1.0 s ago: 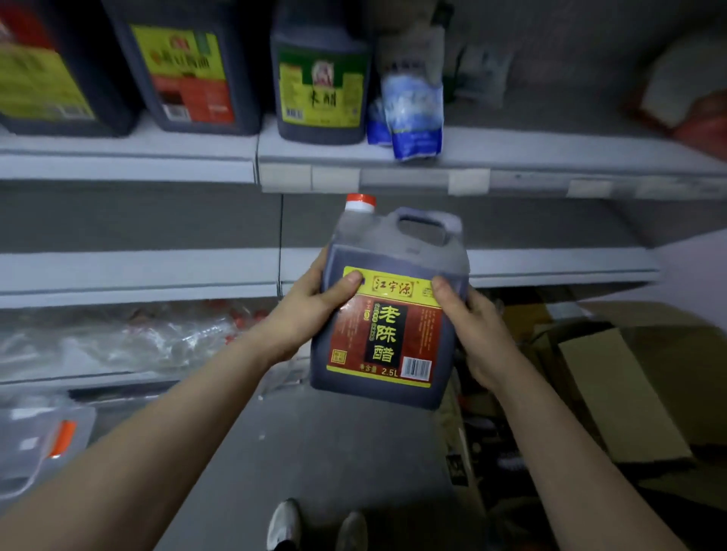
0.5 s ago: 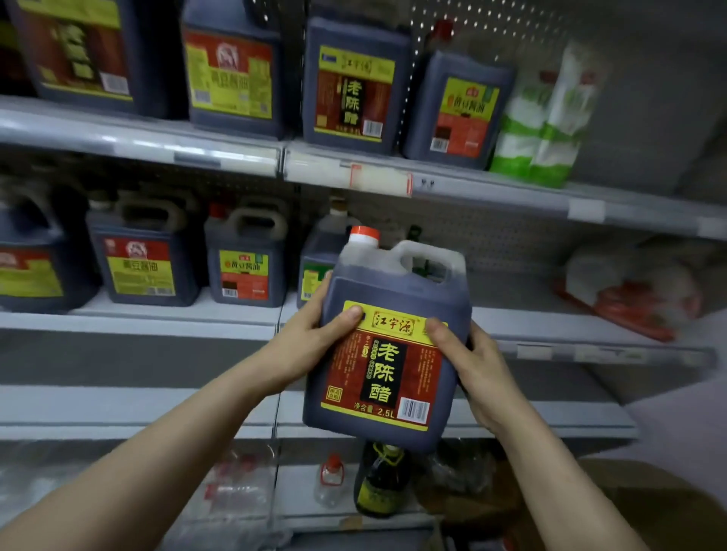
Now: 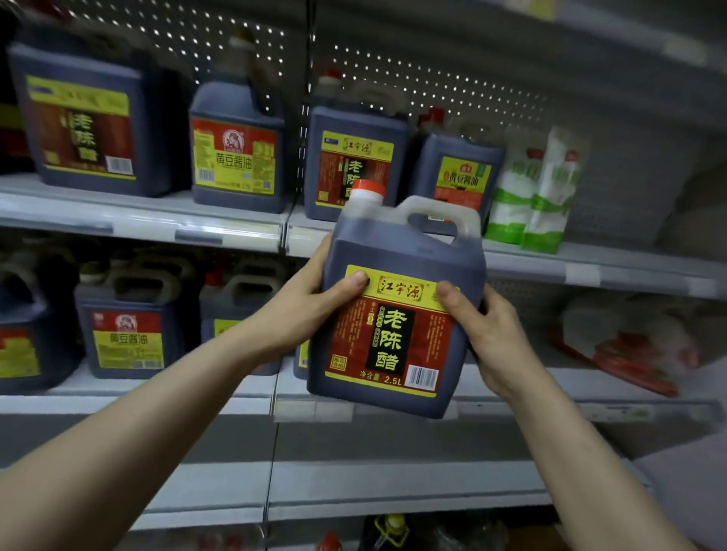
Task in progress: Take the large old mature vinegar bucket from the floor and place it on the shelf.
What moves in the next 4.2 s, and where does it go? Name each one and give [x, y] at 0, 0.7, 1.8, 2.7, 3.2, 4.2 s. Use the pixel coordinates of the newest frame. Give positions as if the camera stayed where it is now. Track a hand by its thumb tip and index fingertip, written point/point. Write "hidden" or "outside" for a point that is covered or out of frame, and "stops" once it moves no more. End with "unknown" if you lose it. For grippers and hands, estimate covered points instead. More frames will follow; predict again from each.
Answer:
large aged vinegar jug with red cap: [394, 307] [377, 134] [367, 153] [359, 156] stops
left hand: [365, 275]/[356, 232] [347, 108]/[336, 77] [342, 124]/[335, 96] [348, 169]/[319, 83] [331, 210]/[335, 126] [329, 204]/[339, 127]
right hand: [436, 291]/[440, 279] [408, 116]/[411, 116] [398, 126]/[395, 129] [369, 167]/[407, 104] [368, 208]/[394, 129] [369, 208]/[393, 138]

